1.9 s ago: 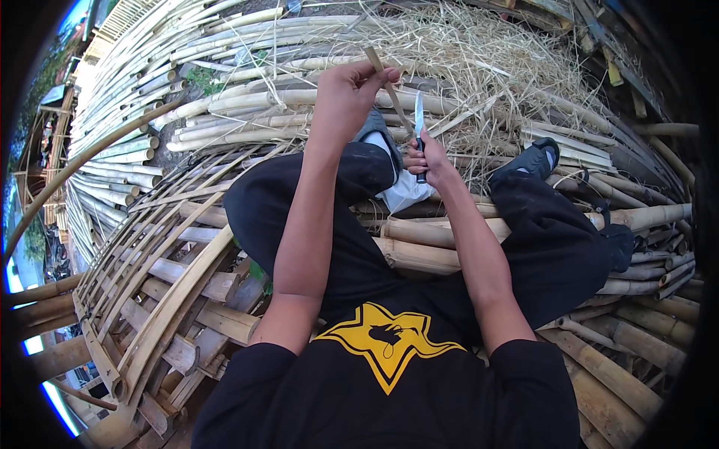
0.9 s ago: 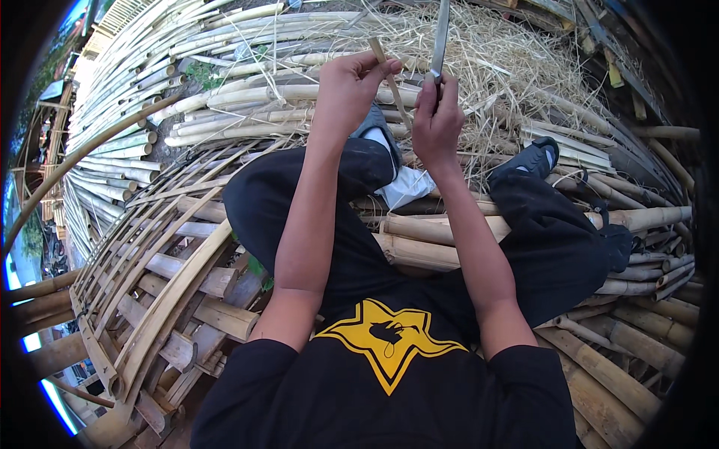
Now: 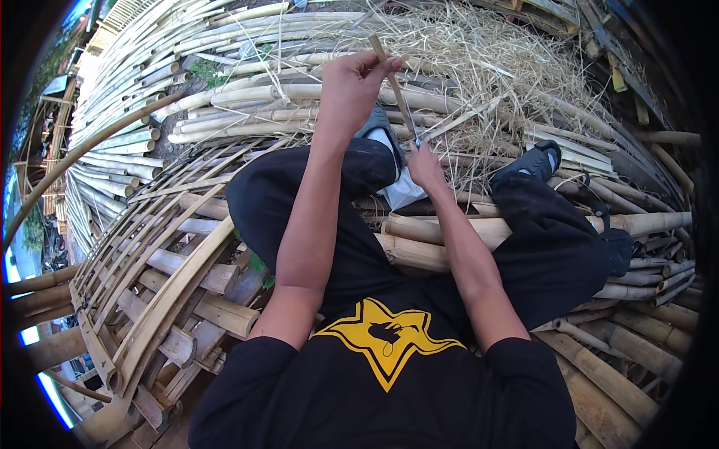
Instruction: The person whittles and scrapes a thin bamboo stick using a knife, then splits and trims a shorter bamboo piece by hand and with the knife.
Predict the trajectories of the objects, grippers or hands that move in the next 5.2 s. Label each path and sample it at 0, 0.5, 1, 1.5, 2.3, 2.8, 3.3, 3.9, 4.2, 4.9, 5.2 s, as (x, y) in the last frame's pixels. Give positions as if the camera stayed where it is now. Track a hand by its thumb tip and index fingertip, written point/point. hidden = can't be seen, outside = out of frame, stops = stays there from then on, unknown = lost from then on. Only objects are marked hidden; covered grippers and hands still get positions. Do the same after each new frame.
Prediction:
thin bamboo strip: (394, 85) (389, 82) (384, 76) (279, 86) (317, 72) (392, 93) (394, 88) (452, 27) (459, 64) (437, 130) (436, 132)
knife with black handle: (416, 137) (405, 96) (416, 146) (429, 150) (482, 105) (550, 80) (560, 67) outside (484, 55) (458, 105) (458, 106)
left hand: (394, 66)/(394, 65) (391, 65)/(388, 64) (377, 44)/(389, 55) (117, 141)/(199, 93) (194, 66)/(232, 46) (385, 73)/(366, 52) (416, 89)/(402, 91) (458, 36)/(457, 41) (466, 65)/(472, 71) (445, 116)/(444, 128) (445, 119)/(442, 130)
right hand: (414, 147)/(423, 150) (405, 109)/(407, 114) (414, 149)/(418, 157) (425, 152)/(428, 160) (471, 89)/(464, 101) (535, 67)/(525, 95) (551, 76)/(526, 78) (497, 14)/(518, 33) (500, 68)/(513, 79) (473, 118)/(485, 117) (475, 115)/(483, 112)

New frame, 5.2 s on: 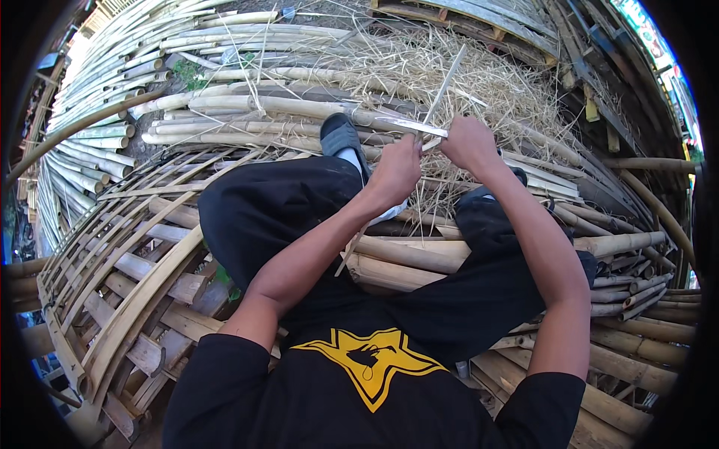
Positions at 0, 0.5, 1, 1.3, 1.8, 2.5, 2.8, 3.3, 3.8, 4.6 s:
thin bamboo strip: (409, 155) (403, 186) (411, 145) (409, 146) (409, 153) (416, 146) (411, 151) (419, 158) (390, 55) (384, 108)
knife with black handle: (433, 130) (566, 105) (430, 122) (428, 127) (432, 135) (444, 122) (429, 123) (449, 102) (444, 120) (394, 148)
left hand: (419, 143)/(415, 153) (416, 173)/(411, 181) (422, 133)/(431, 147) (419, 138)/(420, 144) (417, 145)/(414, 152) (418, 136)/(427, 148) (418, 132)/(427, 143) (431, 120)/(435, 130) (396, 98)/(412, 107) (386, 90)/(388, 95)
right hand: (448, 140)/(456, 137) (563, 117)/(567, 122) (448, 137)/(459, 136) (447, 144)/(455, 141) (452, 141)/(459, 140) (461, 135)/(470, 141) (445, 135)/(454, 134) (463, 111)/(473, 108) (436, 132)/(450, 143) (395, 151)/(398, 162)

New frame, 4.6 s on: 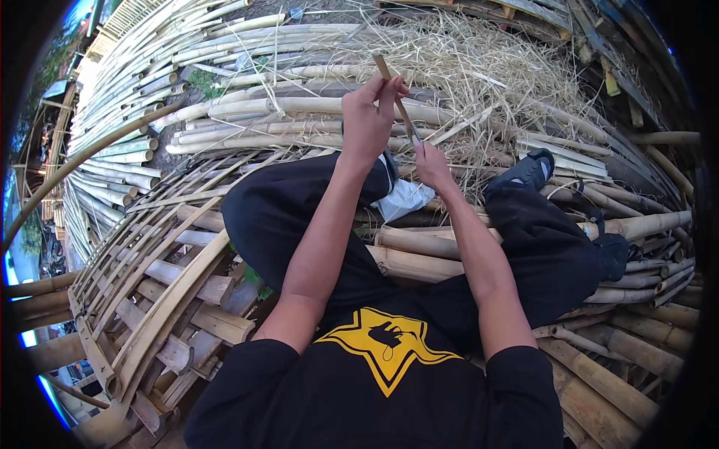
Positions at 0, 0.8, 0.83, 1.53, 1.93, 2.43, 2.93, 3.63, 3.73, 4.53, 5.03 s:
thin bamboo strip: (398, 99) (397, 94) (395, 94) (388, 94) (392, 97) (389, 93) (392, 94) (401, 99) (403, 103) (369, 86) (377, 90)
knife with black handle: (416, 138) (445, 104) (423, 115) (442, 94) (411, 144) (410, 141) (420, 127) (428, 136) (440, 131) (461, 108) (444, 84)
left hand: (397, 80)/(401, 85) (395, 79)/(399, 85) (394, 78)/(399, 85) (388, 75)/(390, 82) (397, 83)/(398, 89) (392, 80)/(393, 85) (394, 76)/(395, 80) (408, 88)/(404, 94) (408, 90)/(403, 96) (361, 68)/(368, 71) (371, 71)/(375, 76)
right hand: (417, 141)/(421, 152) (424, 120)/(429, 121) (417, 131)/(423, 133) (424, 106)/(425, 110) (404, 148)/(397, 161) (410, 145)/(416, 148) (416, 126)/(420, 136) (424, 136)/(424, 152) (434, 128)/(433, 144) (452, 103)/(451, 116) (437, 98)/(440, 98)

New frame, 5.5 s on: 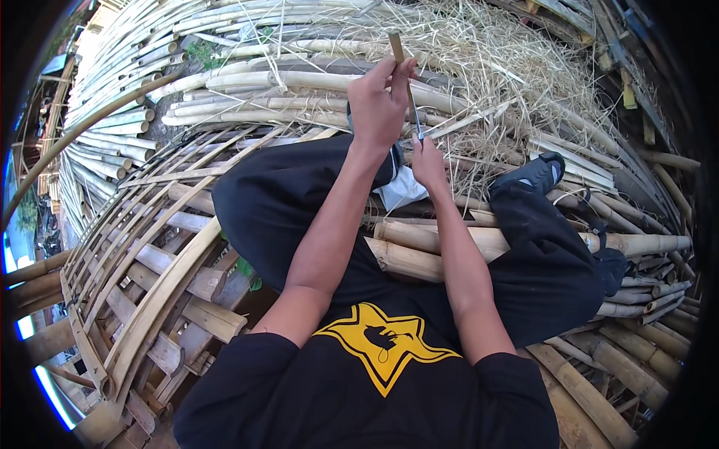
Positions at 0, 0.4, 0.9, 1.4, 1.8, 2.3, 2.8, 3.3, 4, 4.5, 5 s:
thin bamboo strip: (406, 81) (393, 76) (405, 80) (415, 93) (369, 60) (382, 78) (382, 80) (391, 81) (387, 80) (390, 80) (361, 69)
knife with black handle: (419, 131) (456, 89) (418, 131) (476, 89) (493, 89) (464, 88) (425, 108) (417, 134) (439, 102) (418, 131) (422, 142)
left hand: (410, 63)/(410, 68) (395, 59)/(395, 62) (413, 69)/(408, 78) (420, 85)/(417, 87) (354, 42)/(366, 50) (373, 54)/(380, 60) (372, 57)/(382, 61) (389, 61)/(395, 65) (385, 61)/(392, 66) (388, 61)/(395, 67) (348, 39)/(369, 54)
right hand: (415, 145)/(422, 148) (443, 98)/(437, 109) (415, 133)/(415, 152) (467, 95)/(455, 113) (486, 89)/(473, 106) (459, 95)/(452, 109) (420, 126)/(423, 130) (416, 138)/(419, 148) (427, 117)/(425, 123) (421, 135)/(416, 154) (418, 144)/(422, 154)

